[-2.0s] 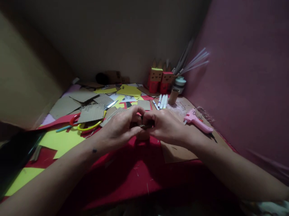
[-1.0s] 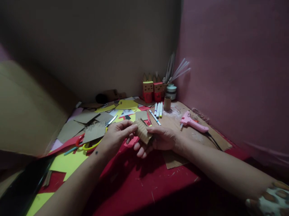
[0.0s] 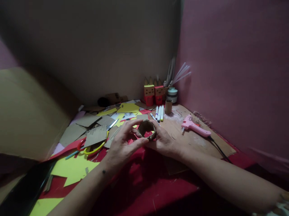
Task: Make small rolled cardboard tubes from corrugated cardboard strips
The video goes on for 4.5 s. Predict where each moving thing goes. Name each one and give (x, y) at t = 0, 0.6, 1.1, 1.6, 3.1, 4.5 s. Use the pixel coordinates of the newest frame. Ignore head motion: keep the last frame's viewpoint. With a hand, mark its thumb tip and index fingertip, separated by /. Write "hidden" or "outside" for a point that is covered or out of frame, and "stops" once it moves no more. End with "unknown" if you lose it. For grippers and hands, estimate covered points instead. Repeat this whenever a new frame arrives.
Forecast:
rolled cardboard tube: (147, 131) (147, 138) (144, 141) (142, 139) (144, 132) (142, 130)
left hand: (146, 137)/(144, 121) (141, 134)/(143, 137) (142, 137)/(144, 142) (146, 142)/(144, 143) (147, 140)/(150, 129) (141, 131)/(145, 128)
right hand: (141, 142)/(143, 126) (149, 131)/(143, 128) (146, 136)/(145, 135) (145, 136)/(146, 139) (145, 138)/(143, 133) (149, 124)/(144, 126)

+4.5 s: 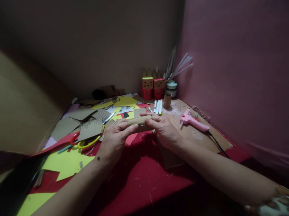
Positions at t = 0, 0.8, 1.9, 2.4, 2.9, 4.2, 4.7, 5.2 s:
rolled cardboard tube: (139, 124) (143, 121) (144, 125) (137, 124) (136, 128) (134, 136) (135, 136) (142, 126)
left hand: (138, 124)/(143, 122) (130, 116)/(134, 124) (144, 127)/(147, 125) (134, 123)/(136, 124) (133, 124)/(133, 128) (140, 129)/(141, 134) (138, 127)/(138, 132) unknown
right hand: (146, 118)/(141, 120) (150, 115)/(147, 116) (144, 129)/(138, 125) (153, 113)/(152, 116) (146, 121)/(137, 119) (138, 132)/(136, 127) (140, 134)/(136, 125) (148, 124)/(143, 117)

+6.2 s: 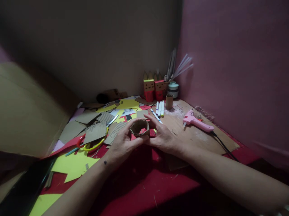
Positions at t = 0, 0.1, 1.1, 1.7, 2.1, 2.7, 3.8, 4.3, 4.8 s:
rolled cardboard tube: (140, 129) (140, 128) (148, 129) (151, 129) (150, 133) (152, 107) (169, 109) stops
left hand: (148, 136)/(147, 121) (148, 134)/(147, 121) (142, 126)/(144, 122) (145, 132)/(148, 126) (147, 140)/(145, 145) (149, 106)/(146, 111) (127, 114)/(125, 116) (120, 123)/(120, 124) (129, 130)/(131, 130)
right hand: (142, 141)/(142, 115) (142, 141)/(142, 116) (147, 125)/(143, 134) (144, 144)/(145, 130) (142, 152)/(145, 137) (136, 164)/(137, 160) (140, 157)/(141, 156) (139, 148)/(144, 147) (143, 144)/(147, 144)

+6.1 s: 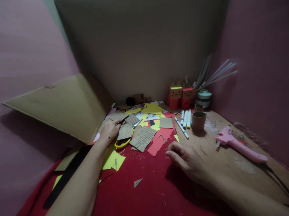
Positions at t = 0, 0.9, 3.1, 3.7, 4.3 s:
large cardboard sheet: (70, 108) (70, 108) (91, 94) (146, 106) (136, 119)
left hand: (120, 124)/(122, 122) (121, 123)/(121, 124) (64, 117)/(71, 113) (119, 132)/(119, 124) (96, 133)/(99, 125)
right hand: (168, 151)/(171, 158) (168, 153)/(171, 157) (166, 153)/(168, 157) (167, 152)/(161, 138) (176, 139)/(167, 125)

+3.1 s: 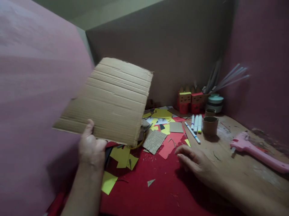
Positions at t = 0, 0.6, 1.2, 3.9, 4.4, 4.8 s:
large cardboard sheet: (111, 101) (157, 110) (148, 123) hidden hidden (117, 101)
left hand: (91, 120)/(96, 116) (133, 134)/(133, 126) (115, 134)/(117, 127) (133, 137)/(131, 131) unknown
right hand: (178, 155)/(179, 159) (179, 153)/(173, 140) (187, 142)/(178, 129) unknown

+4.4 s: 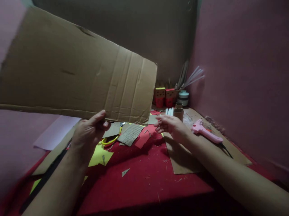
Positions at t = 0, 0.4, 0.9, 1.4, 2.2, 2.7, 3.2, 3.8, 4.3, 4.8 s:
large cardboard sheet: hidden (82, 93) (88, 95) (101, 95) hidden hidden (104, 97) (117, 103) (113, 97) (91, 84)
small ribbed corrugated cardboard piece: (130, 134) (127, 135) (154, 115) (140, 124) (142, 123) (143, 125) stops
right hand: (158, 117)/(156, 120) (131, 138)/(132, 124) (159, 109)/(160, 104) (147, 114)/(153, 117) (147, 114)/(151, 114) (148, 116)/(152, 115) (148, 117)/(150, 113) (148, 116)/(151, 112) (148, 116)/(152, 113) (150, 118)/(151, 117)

